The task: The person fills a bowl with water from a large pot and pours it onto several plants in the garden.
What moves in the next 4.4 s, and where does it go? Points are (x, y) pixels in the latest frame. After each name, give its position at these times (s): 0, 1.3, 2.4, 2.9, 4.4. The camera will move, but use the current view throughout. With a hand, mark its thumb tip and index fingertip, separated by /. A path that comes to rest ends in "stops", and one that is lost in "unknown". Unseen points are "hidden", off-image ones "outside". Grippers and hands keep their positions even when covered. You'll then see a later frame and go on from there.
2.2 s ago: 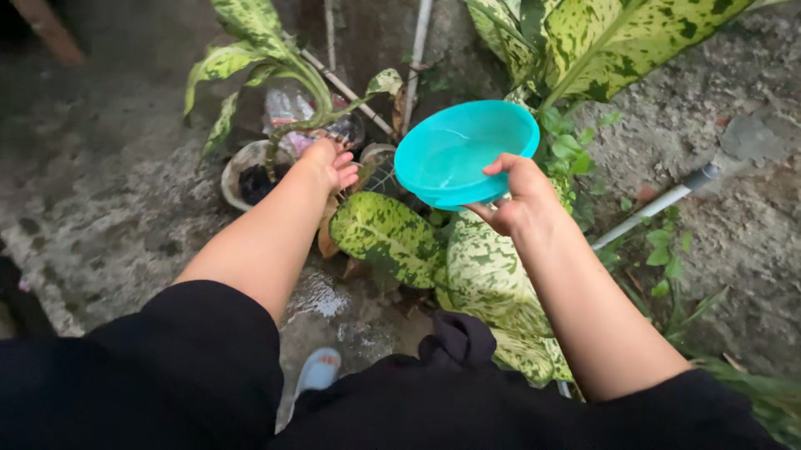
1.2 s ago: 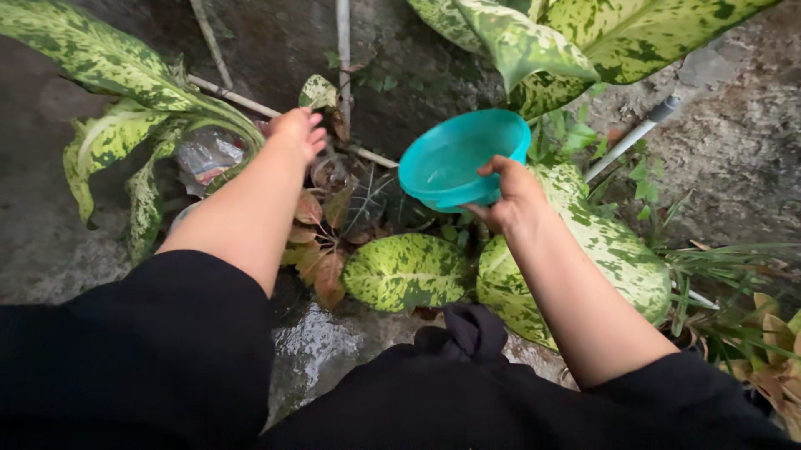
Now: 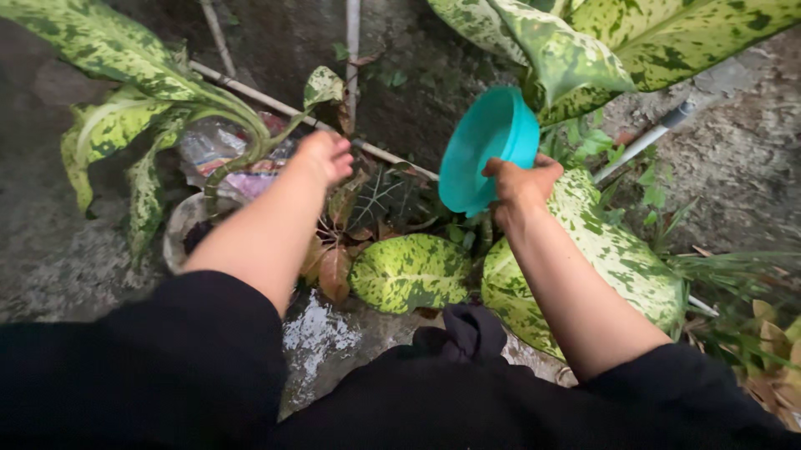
turquoise plastic bowl: (488, 150) (423, 120) (789, 272) outside outside
left hand: (335, 136)/(342, 136) (314, 100)/(322, 96) (620, 149)/(622, 143) outside outside
right hand: (488, 166)/(539, 154) (448, 130)/(450, 124) outside outside outside

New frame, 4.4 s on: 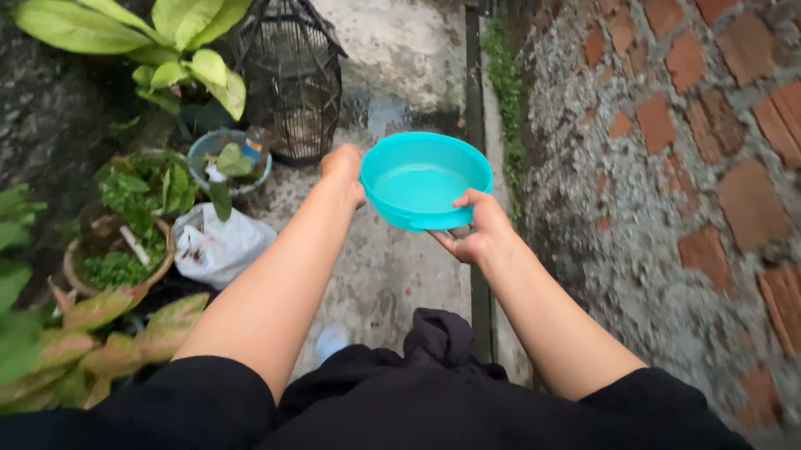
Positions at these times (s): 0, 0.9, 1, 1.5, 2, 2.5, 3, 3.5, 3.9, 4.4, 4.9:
turquoise plastic bowl: (425, 180) outside outside outside outside outside outside outside outside outside outside
left hand: (356, 155)/(363, 155) outside outside outside outside outside outside outside outside outside outside
right hand: (456, 203)/(455, 195) outside/(489, 8) outside outside outside outside outside outside outside outside outside

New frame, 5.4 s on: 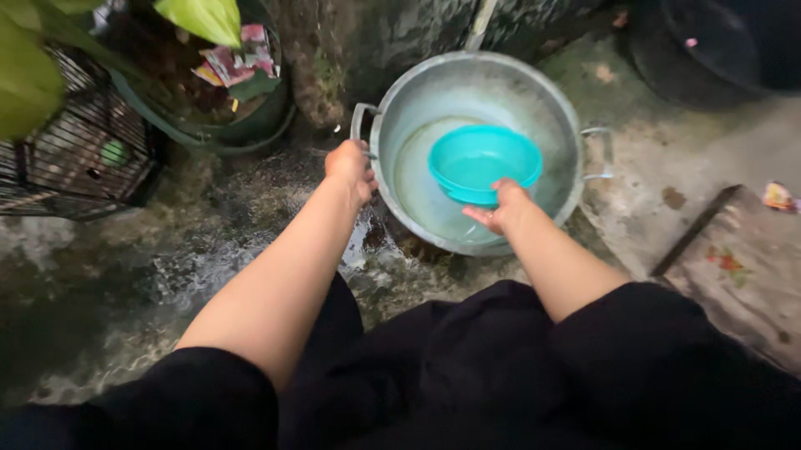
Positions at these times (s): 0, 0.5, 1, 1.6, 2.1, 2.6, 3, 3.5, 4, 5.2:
turquoise plastic bowl: (484, 164) (509, 153) (443, 166) (469, 129) (417, 71) outside hidden hidden hidden hidden
left hand: (363, 142)/(370, 146) (365, 150)/(368, 154) (358, 153)/(360, 156) (380, 147)/(379, 149) (282, 131)/(300, 133) outside unknown
right hand: (491, 184)/(483, 195) (516, 183)/(543, 172) (459, 199)/(458, 193) (497, 173)/(496, 161) (493, 147)/(491, 133) (261, 159)/(253, 114) unknown

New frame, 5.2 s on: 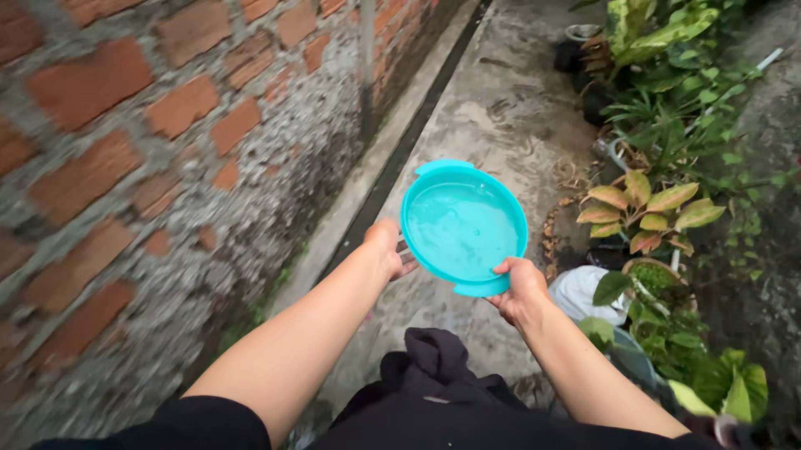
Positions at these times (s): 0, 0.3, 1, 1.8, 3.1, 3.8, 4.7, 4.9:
turquoise plastic bowl: (463, 228) (499, 173) (544, 95) outside outside outside outside outside
left hand: (397, 227)/(409, 225) (444, 169)/(452, 172) (524, 63)/(517, 81) outside/(570, 1) outside outside outside outside
right hand: (498, 268)/(493, 257) (529, 204)/(525, 201) (563, 113)/(558, 115) outside/(604, 6) outside outside outside outside

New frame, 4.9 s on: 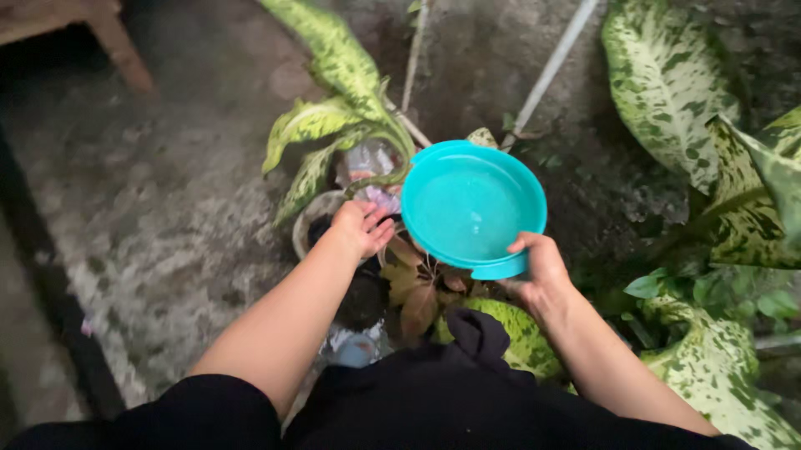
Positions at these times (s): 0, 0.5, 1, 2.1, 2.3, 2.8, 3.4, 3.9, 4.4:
turquoise plastic bowl: (473, 209) (424, 144) (396, 108) (490, 130) (527, 147) (554, 170) (549, 214) (577, 190) (579, 206)
left hand: (368, 207)/(377, 204) (355, 155)/(362, 158) (347, 114)/(361, 124) (448, 131)/(448, 142) (458, 116)/(458, 128) (474, 168)/(480, 172) (454, 135)/(452, 143) (440, 153)/(446, 157) (418, 159)/(425, 162)
right hand: (512, 245)/(495, 223) (456, 170)/(455, 167) (427, 133)/(422, 130) (510, 159)/(512, 151) (542, 177)/(545, 169) (566, 200)/(573, 198) (555, 245)/(560, 241) (586, 202)/(590, 203) (583, 233)/(583, 236)

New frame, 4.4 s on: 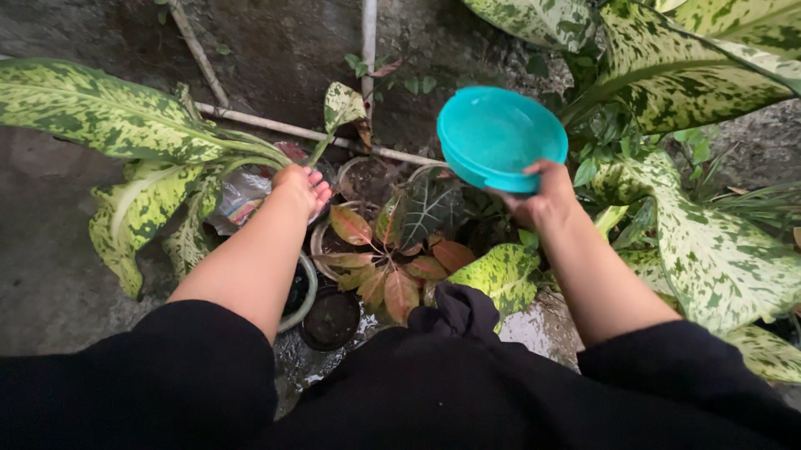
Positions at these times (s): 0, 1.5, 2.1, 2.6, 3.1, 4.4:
turquoise plastic bowl: (502, 139) (558, 186) (564, 220) (599, 253) (591, 257) (600, 188)
left hand: (300, 172)/(309, 170) (372, 169)/(380, 168) (385, 169)/(392, 170) (411, 177)/(417, 178) (444, 197)/(449, 198) (480, 175)/(494, 184)
right hand: (525, 168)/(517, 163) (568, 190)/(565, 175) (578, 234)/(570, 221) (618, 258)/(608, 251) (609, 286)/(608, 274) (619, 214)/(651, 217)

